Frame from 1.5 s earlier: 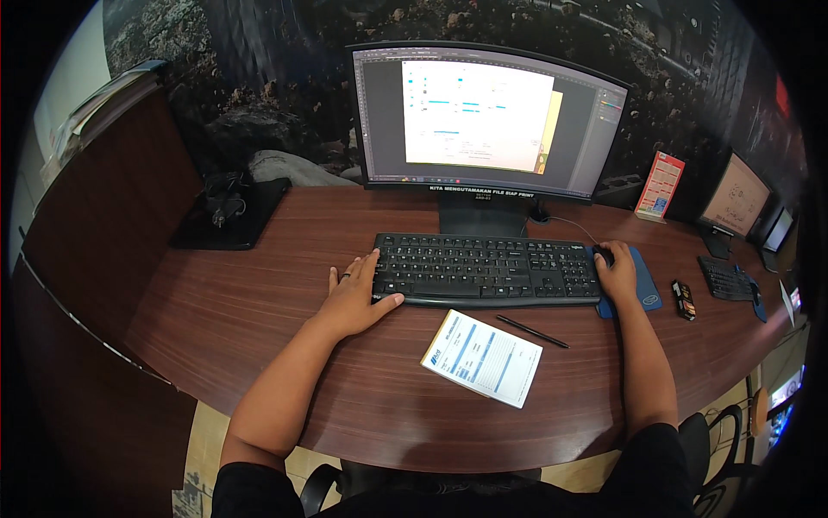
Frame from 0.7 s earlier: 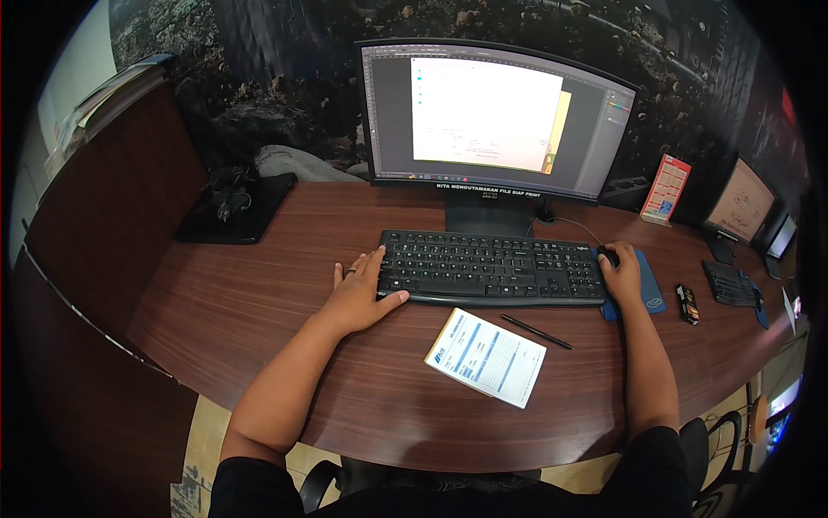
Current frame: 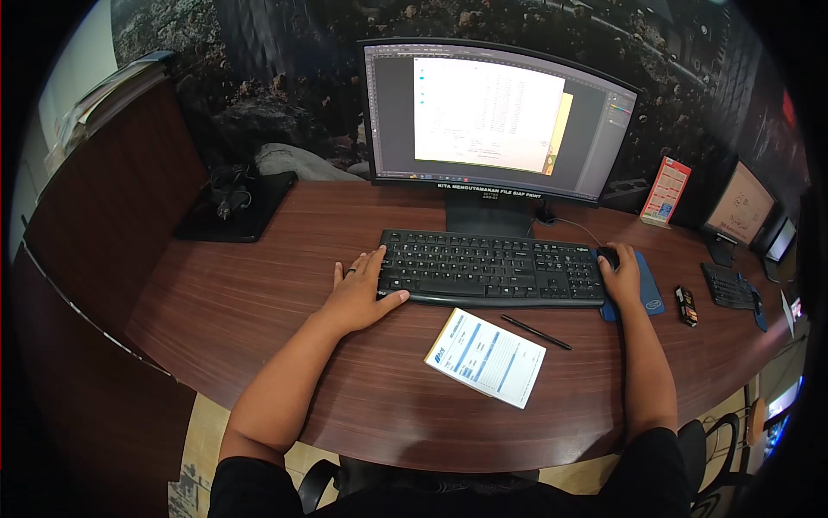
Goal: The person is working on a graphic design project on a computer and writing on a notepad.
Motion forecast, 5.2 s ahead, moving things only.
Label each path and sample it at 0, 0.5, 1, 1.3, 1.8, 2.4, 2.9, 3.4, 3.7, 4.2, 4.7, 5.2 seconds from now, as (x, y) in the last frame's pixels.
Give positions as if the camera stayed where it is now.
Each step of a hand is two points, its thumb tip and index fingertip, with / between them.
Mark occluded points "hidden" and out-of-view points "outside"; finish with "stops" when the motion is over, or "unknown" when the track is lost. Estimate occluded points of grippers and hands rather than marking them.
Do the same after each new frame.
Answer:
right hand: (603, 260)/(609, 246) (603, 260)/(609, 248) (606, 261)/(610, 249) (605, 260)/(613, 247) (605, 261)/(614, 244) (605, 262)/(608, 250) (604, 262)/(609, 250) (605, 260)/(609, 249) (605, 259)/(611, 250) (604, 260)/(609, 251) (604, 261)/(609, 248) (592, 280)/(590, 275)

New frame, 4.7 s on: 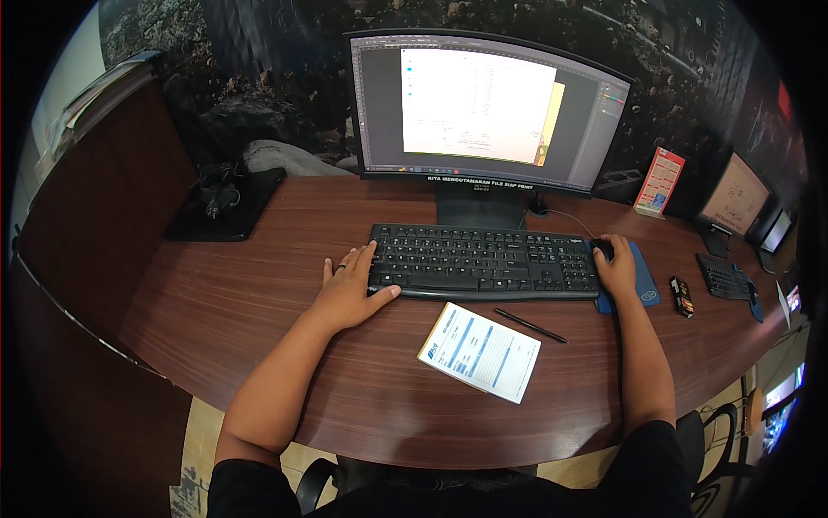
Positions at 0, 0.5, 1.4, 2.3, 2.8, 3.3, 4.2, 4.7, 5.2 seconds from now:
right hand: (599, 251)/(604, 238) (587, 271)/(585, 266) (592, 265)/(587, 252) (603, 250)/(609, 234) (602, 256)/(603, 243) (600, 252)/(606, 221) (466, 265)/(440, 244) (486, 274)/(464, 263) (525, 246)/(515, 229)

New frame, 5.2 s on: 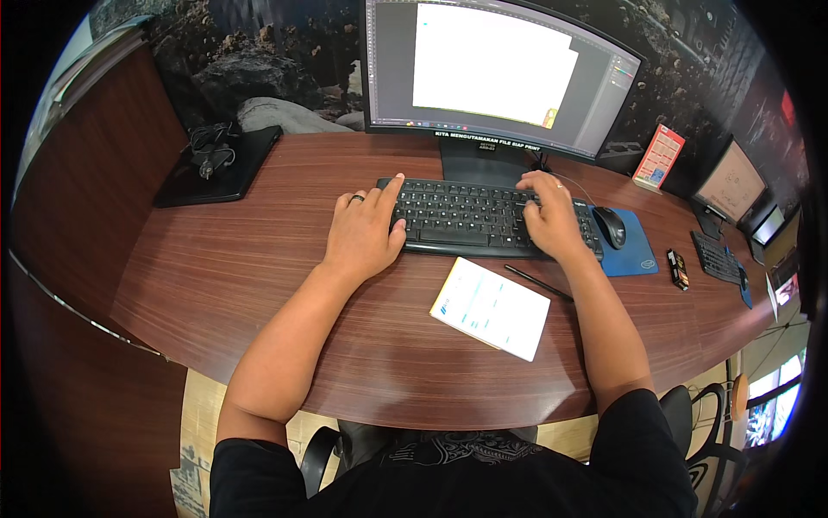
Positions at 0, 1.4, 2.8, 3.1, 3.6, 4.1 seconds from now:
left hand: (397, 222)/(397, 175) (409, 246)/(388, 184) (386, 229)/(401, 184) (389, 229)/(404, 183) (394, 226)/(416, 186) (397, 231)/(402, 177)
right hand: (532, 205)/(522, 188) (605, 238)/(597, 228) (559, 226)/(547, 213) (531, 217)/(516, 200) (605, 230)/(597, 216) (603, 214)/(609, 201)

